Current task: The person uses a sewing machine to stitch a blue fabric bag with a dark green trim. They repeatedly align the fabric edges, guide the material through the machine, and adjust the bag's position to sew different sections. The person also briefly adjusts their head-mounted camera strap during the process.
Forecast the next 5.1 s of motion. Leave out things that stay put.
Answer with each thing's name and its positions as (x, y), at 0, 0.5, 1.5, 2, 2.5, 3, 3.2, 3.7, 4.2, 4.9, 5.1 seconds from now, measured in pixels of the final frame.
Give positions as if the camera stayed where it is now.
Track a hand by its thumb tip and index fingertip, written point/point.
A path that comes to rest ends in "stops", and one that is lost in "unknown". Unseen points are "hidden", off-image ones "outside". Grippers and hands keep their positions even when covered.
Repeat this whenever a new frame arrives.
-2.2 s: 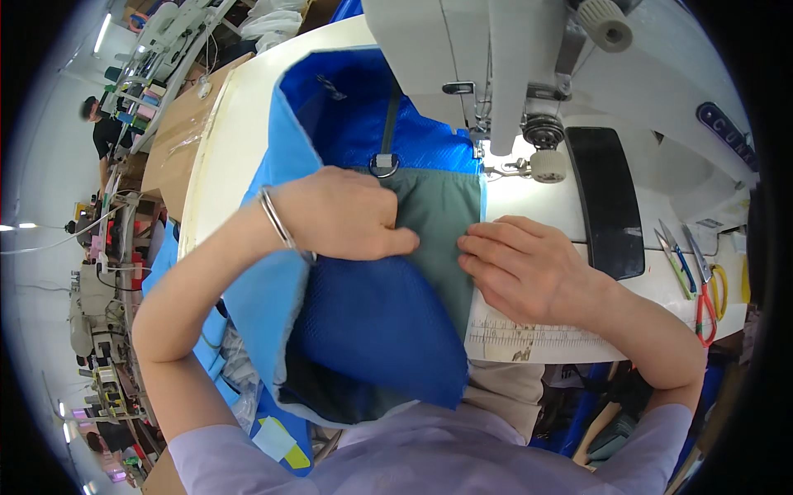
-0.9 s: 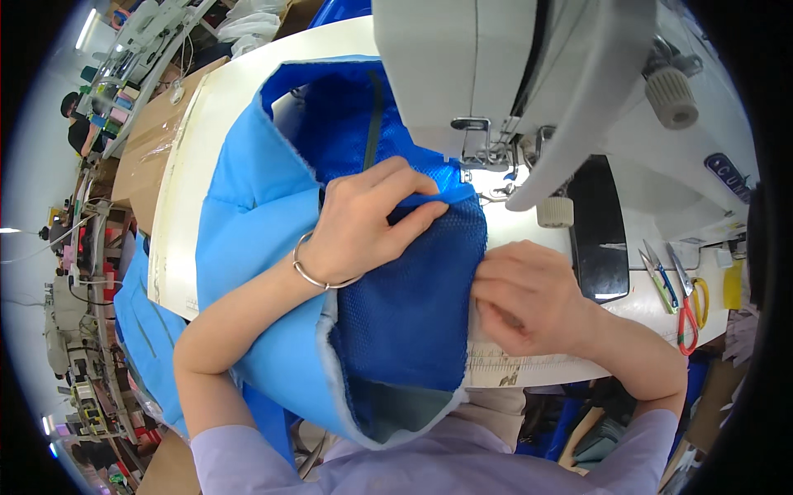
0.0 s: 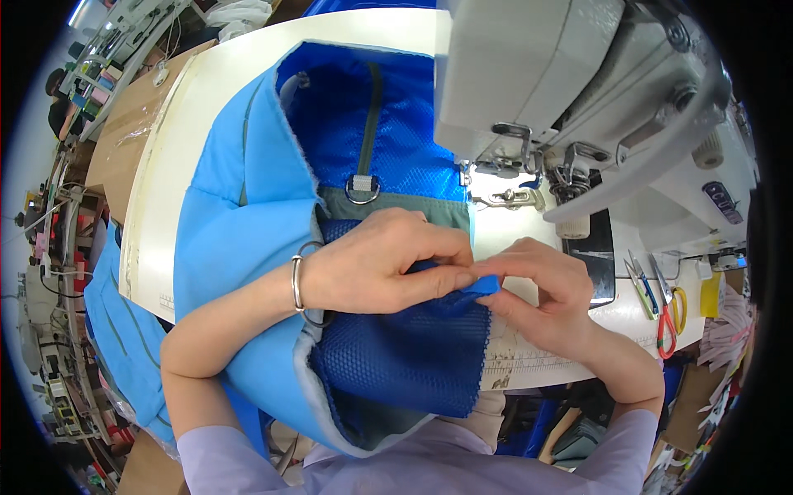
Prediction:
blue fabric bag with mesh pocket: (335, 247) (336, 244) (337, 250) (335, 241) (330, 244) (330, 245) (332, 245) (328, 247) (324, 244) (319, 241) (318, 236)
left hand: (453, 288)/(453, 280) (451, 273)/(460, 257) (418, 240)/(423, 225) (417, 200)/(419, 189) (430, 202)/(429, 186) (426, 198)/(432, 179) (428, 199)/(438, 179) (422, 213)/(448, 194) (410, 207)/(453, 198) (416, 209)/(456, 198) (417, 206)/(447, 189)
right hand: (478, 297)/(474, 272) (483, 277)/(481, 263) (473, 284)/(461, 256) (472, 287)/(468, 256) (467, 310)/(462, 285) (464, 305)/(459, 279) (463, 306)/(458, 280) (467, 283)/(459, 253) (468, 284)/(458, 255) (466, 283)/(447, 254) (470, 271)/(451, 242)

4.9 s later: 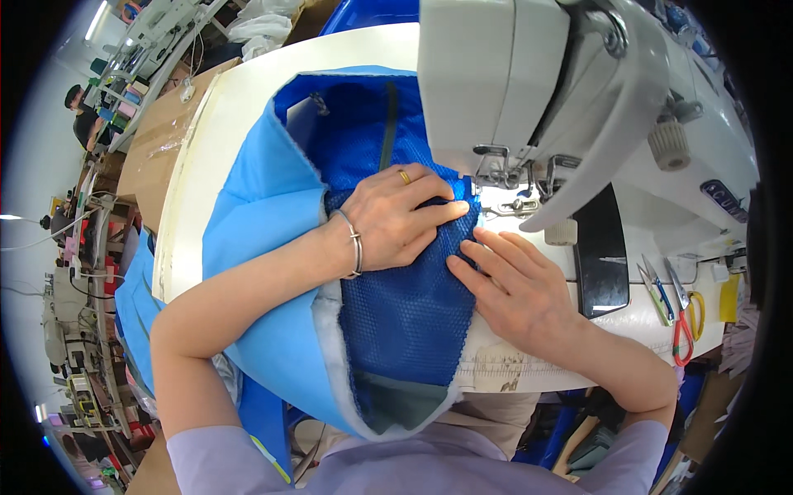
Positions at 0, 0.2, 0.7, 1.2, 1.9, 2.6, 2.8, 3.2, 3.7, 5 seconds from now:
left hand: (431, 219)/(468, 208) (433, 216)/(459, 199) (433, 213)/(458, 200) (451, 195)/(442, 181) (452, 202)/(450, 194) (450, 208)/(454, 195) (454, 207)/(460, 191) (447, 222)/(473, 205) (446, 218)/(465, 198) (455, 213)/(463, 205)
right hand: (479, 289)/(459, 261) (483, 278)/(463, 250) (485, 278)/(466, 250) (482, 288)/(464, 263) (475, 302)/(462, 271) (473, 303)/(465, 271) (474, 303)/(466, 271) (473, 306)/(466, 274) (479, 298)/(469, 266) (488, 294)/(478, 265)

